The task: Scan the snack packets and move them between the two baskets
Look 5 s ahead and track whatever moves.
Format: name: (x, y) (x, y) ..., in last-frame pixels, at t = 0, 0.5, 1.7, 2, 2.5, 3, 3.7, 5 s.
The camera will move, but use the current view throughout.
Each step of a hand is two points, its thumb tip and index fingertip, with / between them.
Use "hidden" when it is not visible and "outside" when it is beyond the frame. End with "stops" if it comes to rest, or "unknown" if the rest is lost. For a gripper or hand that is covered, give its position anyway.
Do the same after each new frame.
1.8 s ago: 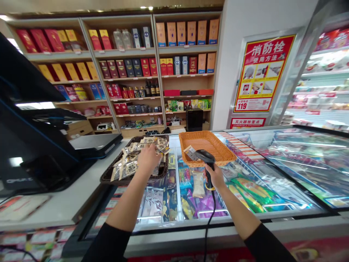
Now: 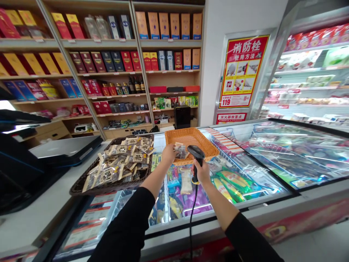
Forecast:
black handheld barcode scanner: (197, 156) (191, 159) (177, 163) (177, 163) (198, 155) (190, 158) (182, 161) (196, 155)
clear and gold snack packet: hidden (146, 150) (157, 150) (158, 150) (173, 146) (175, 153) hidden hidden
clear and gold snack packet: hidden hidden hidden hidden hidden hidden (152, 145) (179, 152)
left hand: (178, 152)/(177, 148) (143, 156)/(151, 148) (157, 145)/(158, 144) (157, 145)/(158, 144) (170, 143)/(170, 139) (154, 154)/(156, 151) (154, 145)/(155, 146) (168, 156)/(179, 152)
right hand: (194, 159)/(194, 162) (188, 161)/(189, 165) (176, 172)/(178, 172) (176, 172)/(177, 173) (195, 157)/(195, 162) (187, 159)/(186, 161) (179, 163)/(180, 164) (193, 157)/(192, 158)

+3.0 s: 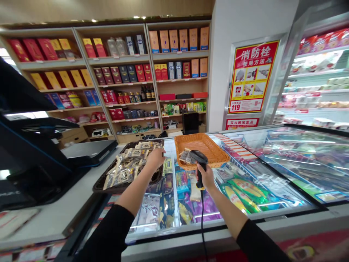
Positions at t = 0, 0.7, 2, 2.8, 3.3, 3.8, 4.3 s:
black handheld barcode scanner: (200, 162) (192, 164) (206, 159) (199, 163) (198, 163) (190, 164) (197, 161)
clear and gold snack packet: hidden (164, 148) (189, 156) (185, 157) (185, 157) hidden hidden
clear and gold snack packet: hidden hidden hidden (141, 157) (166, 146) (174, 148) (175, 148)
left hand: (165, 157)/(167, 154) (166, 148)/(166, 149) (178, 160)/(189, 156) (137, 161)/(146, 153) (161, 145)/(161, 149) (174, 150)/(173, 152) (174, 150)/(175, 150)
right hand: (197, 163)/(196, 165) (190, 166)/(190, 168) (203, 161)/(202, 162) (195, 164)/(196, 168) (195, 165)/(195, 167) (188, 170)/(190, 174) (195, 165)/(196, 170)

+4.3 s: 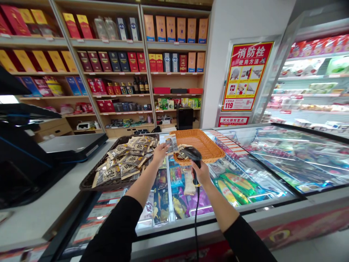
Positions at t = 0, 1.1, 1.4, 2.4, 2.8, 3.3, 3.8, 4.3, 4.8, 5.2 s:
black handheld barcode scanner: (194, 157) (200, 158) (191, 165) (189, 171) (191, 164) (184, 163) (201, 160) (200, 159) (184, 161) (187, 161)
clear and gold snack packet: (171, 144) (187, 150) hidden hidden hidden hidden hidden hidden hidden hidden
clear and gold snack packet: hidden hidden (112, 227) (148, 172) (168, 145) (170, 146) (178, 149) (185, 150) hidden hidden
left hand: (170, 146)/(170, 146) (166, 147)/(168, 146) (128, 180)/(130, 177) (148, 166)/(149, 168) (172, 146)/(170, 145) (172, 147)/(171, 145) (175, 147)/(174, 146) (173, 149)/(172, 147) (139, 170)/(143, 162) (132, 162)/(135, 156)
right hand: (191, 161)/(192, 166) (199, 157)/(197, 159) (191, 165)/(190, 167) (189, 171)/(188, 173) (189, 167)/(189, 172) (182, 170)/(184, 175) (199, 160)/(199, 165) (197, 161)/(196, 165) (182, 163)/(182, 165) (186, 163)/(185, 165)

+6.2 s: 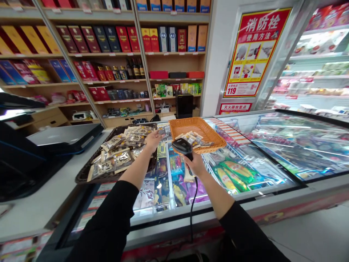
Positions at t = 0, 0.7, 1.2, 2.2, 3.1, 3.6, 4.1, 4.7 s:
black handheld barcode scanner: (184, 148) (194, 146) (196, 147) (193, 147) (182, 149) (182, 148) (192, 146) (193, 146)
clear and gold snack packet: (161, 135) (171, 130) (183, 142) hidden hidden hidden hidden hidden
clear and gold snack packet: hidden hidden hidden (147, 146) (162, 132) (163, 133) (179, 139) hidden
left hand: (166, 135)/(162, 130) (170, 135)/(168, 128) (160, 136)/(161, 133) (151, 149)/(143, 150) (165, 133)/(165, 134) (163, 133)/(164, 136) (174, 141)/(174, 139) (146, 147)/(146, 140)
right hand: (182, 156)/(184, 159) (190, 150)/(189, 151) (193, 148)/(192, 149) (190, 150)/(188, 152) (182, 156)/(182, 157) (181, 157)/(182, 159) (189, 149)/(189, 153) (191, 149)/(190, 152)

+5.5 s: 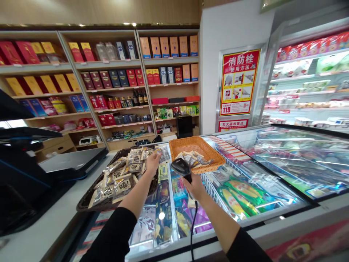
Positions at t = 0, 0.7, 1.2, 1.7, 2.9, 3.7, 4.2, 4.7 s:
black handheld barcode scanner: (182, 168) (181, 169) (202, 161) (200, 162) (181, 169) (198, 162) (197, 163) (195, 164)
clear and gold snack packet: (162, 154) (162, 155) (186, 157) hidden hidden hidden hidden hidden
clear and gold snack packet: hidden hidden hidden hidden (162, 154) (182, 154) hidden hidden
left hand: (162, 153)/(162, 156) (162, 155)/(162, 153) (179, 155)/(180, 156) (177, 147)/(175, 150) (163, 154)/(164, 157) (178, 151)/(177, 152) (160, 161)/(157, 157) (155, 168)/(150, 165)
right hand: (182, 177)/(182, 179) (181, 178)/(181, 180) (200, 163)/(198, 165) (198, 163)/(195, 167) (180, 179)/(182, 181) (196, 165)/(194, 168) (194, 165)/(193, 169) (192, 167)/(192, 172)

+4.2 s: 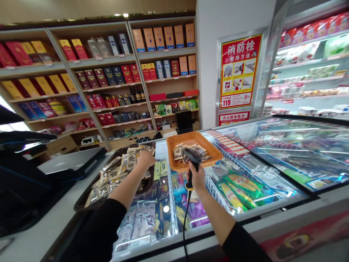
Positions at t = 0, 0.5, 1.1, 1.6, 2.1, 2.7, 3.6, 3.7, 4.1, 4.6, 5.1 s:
black handheld barcode scanner: (193, 160) (191, 161) (180, 166) (178, 167) (192, 158) (190, 161) (188, 163) (185, 162) (177, 169) (184, 163) (192, 161)
clear and gold snack packet: hidden (148, 160) (162, 153) (163, 154) (180, 149) hidden hidden hidden hidden hidden hidden
clear and gold snack packet: hidden hidden hidden hidden hidden (147, 151) (153, 151) (160, 152) (162, 155) (162, 147) (177, 153)
left hand: (157, 159)/(154, 155) (152, 166)/(147, 164) (165, 150)/(164, 151) (165, 152)/(163, 151) (178, 150)/(174, 146) (151, 158)/(151, 154) (152, 147)/(151, 147) (158, 147)/(157, 147) (164, 151)/(161, 148) (164, 150)/(165, 143) (164, 154)/(164, 155)
right hand: (190, 162)/(190, 166) (188, 164)/(189, 169) (178, 174)/(180, 176) (178, 176)/(180, 178) (190, 162)/(190, 166) (188, 164)/(188, 169) (185, 167)/(186, 171) (183, 169)/(184, 173) (177, 178)/(177, 177) (182, 170)/(183, 174) (189, 164)/(189, 167)

